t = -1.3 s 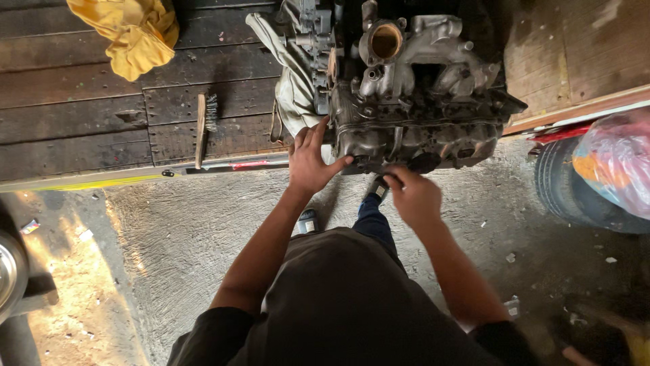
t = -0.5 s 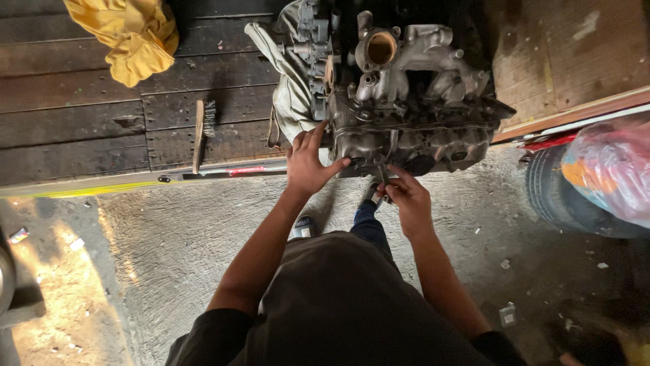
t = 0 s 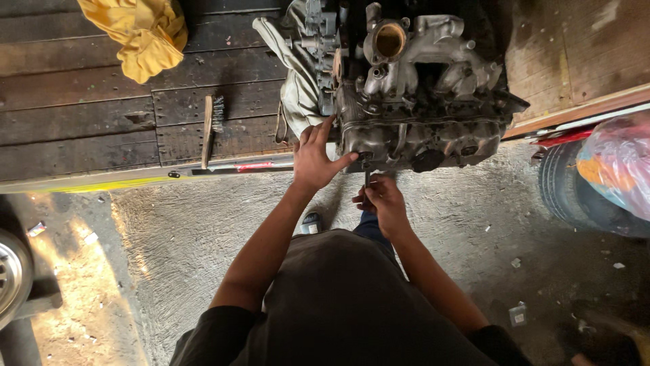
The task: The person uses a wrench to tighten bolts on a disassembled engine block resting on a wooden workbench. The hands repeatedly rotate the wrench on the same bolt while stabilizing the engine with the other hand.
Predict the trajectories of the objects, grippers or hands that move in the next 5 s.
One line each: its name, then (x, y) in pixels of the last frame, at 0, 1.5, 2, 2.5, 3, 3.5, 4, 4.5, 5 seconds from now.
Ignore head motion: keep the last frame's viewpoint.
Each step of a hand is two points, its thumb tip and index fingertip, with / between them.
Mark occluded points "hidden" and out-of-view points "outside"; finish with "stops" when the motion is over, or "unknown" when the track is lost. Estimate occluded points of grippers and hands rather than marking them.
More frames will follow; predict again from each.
metal wrench: (367, 183) (396, 178) (365, 185) (356, 183) (377, 173) (394, 160) (379, 181) (366, 181) (363, 180)
right hand: (369, 190)/(370, 181) (394, 184)/(389, 177) (367, 187)/(364, 185) (359, 185)/(353, 183) (379, 177)/(379, 171) (402, 167)/(403, 163) (382, 186)/(379, 186) (367, 186)/(363, 183) (363, 183)/(361, 182)

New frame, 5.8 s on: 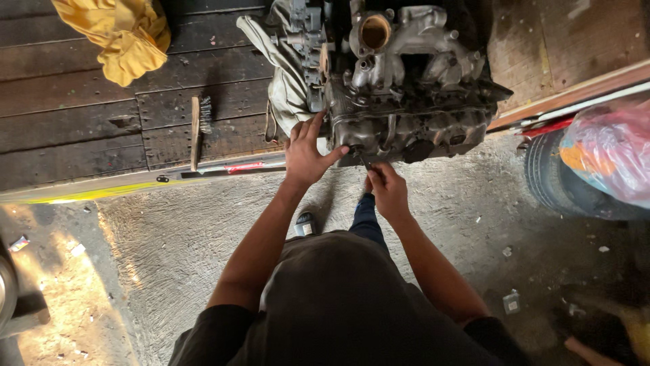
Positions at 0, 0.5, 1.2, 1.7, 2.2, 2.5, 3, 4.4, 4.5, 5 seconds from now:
metal wrench: (369, 168) (373, 166) (384, 156) (355, 176) (351, 177) (353, 176) (365, 169) (355, 177) (355, 176) (365, 171)
right hand: (371, 173)/(368, 169) (372, 171)/(371, 164) (392, 163)/(392, 153) (358, 180)/(354, 175) (353, 181)/(350, 176) (353, 179)/(350, 175) (365, 173)/(365, 167) (359, 182)/(356, 176) (358, 180)/(355, 175) (366, 176)/(365, 170)

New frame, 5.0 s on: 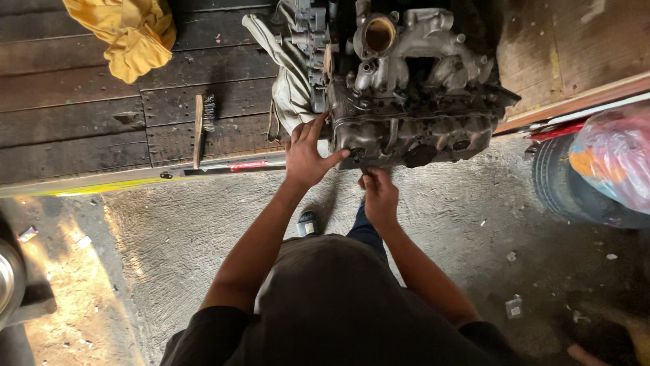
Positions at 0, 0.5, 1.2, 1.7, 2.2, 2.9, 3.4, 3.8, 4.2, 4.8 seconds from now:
metal wrench: (366, 173) (381, 156) (362, 177) (352, 175) (350, 178) (366, 174) (383, 165) (363, 176) (353, 176) (371, 170)
right hand: (366, 178)/(366, 171) (391, 167)/(388, 159) (365, 184)/(363, 182) (351, 180)/(349, 178) (351, 184)/(346, 183) (363, 180)/(364, 174) (390, 174)/(392, 165) (366, 185)/(365, 176) (355, 184)/(353, 176) (370, 174)/(370, 169)

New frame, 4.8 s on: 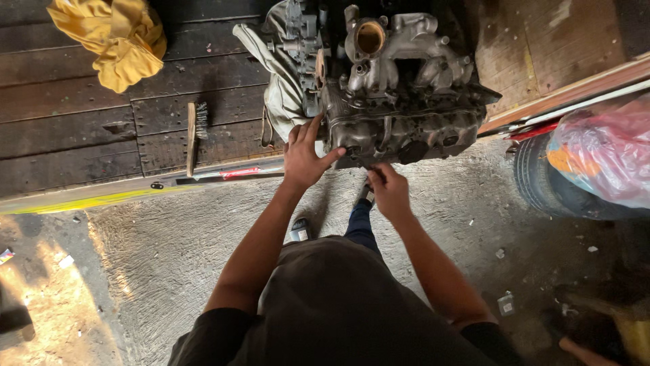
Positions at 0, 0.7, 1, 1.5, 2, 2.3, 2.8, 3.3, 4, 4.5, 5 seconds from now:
metal wrench: (371, 169) (385, 160) (359, 177) (354, 174) (362, 171) (370, 164) (385, 165) (355, 173) stops
right hand: (370, 173)/(369, 168) (390, 163)/(388, 157) (361, 182)/(358, 182) (355, 180)/(352, 177) (362, 175)/(361, 171) (372, 168)/(373, 162) (382, 167)/(383, 160) (357, 180)/(357, 177) (359, 179)/(357, 176) (360, 178)/(361, 173) (362, 178)/(363, 172)

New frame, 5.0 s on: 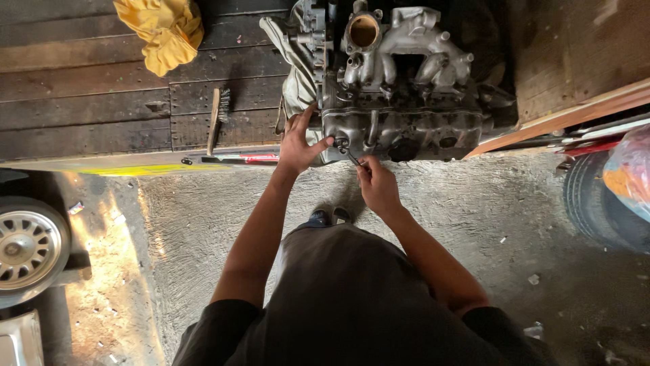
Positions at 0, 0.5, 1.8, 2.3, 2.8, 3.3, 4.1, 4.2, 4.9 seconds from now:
metal wrench: (355, 162) (356, 162) (358, 165) (368, 152) (367, 161) (366, 169) (352, 165) (351, 165) (359, 157)
left hand: (337, 142)/(313, 103) (336, 142)/(314, 104) (344, 146)/(321, 103) (343, 143)/(319, 102) (339, 137)/(317, 99) (342, 150)/(320, 101) (345, 156)/(322, 100) stops
right hand: (358, 169)/(360, 163) (356, 169)/(359, 162) (356, 170)/(357, 163) (376, 159)/(376, 154) (364, 140)/(365, 138) (364, 171)/(362, 165) (351, 167)/(350, 161) (350, 168)/(349, 160) (359, 164)/(358, 160)

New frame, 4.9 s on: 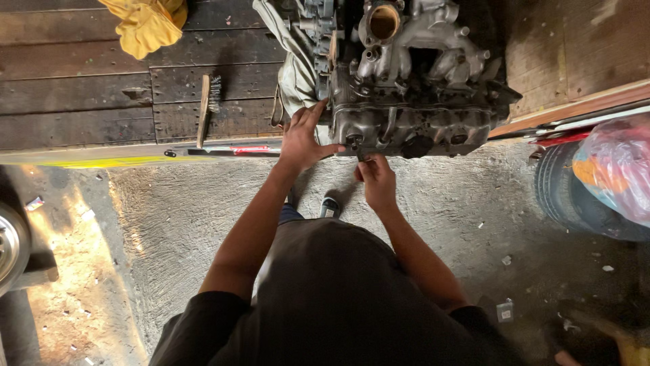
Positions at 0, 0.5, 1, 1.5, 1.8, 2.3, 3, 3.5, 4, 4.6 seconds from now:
metal wrench: (362, 157) (370, 143) (384, 132) (378, 153) (366, 149) (367, 149) (359, 144) (361, 145) (383, 155) (365, 160)
right hand: (361, 164)/(360, 159) (381, 146)/(377, 142) (395, 132)/(395, 130) (368, 156)/(372, 145) (355, 157)/(362, 136) (354, 156)/(360, 136) (351, 147)/(357, 153) (352, 148)/(360, 153) (379, 161)/(380, 154) (366, 167)/(366, 162)

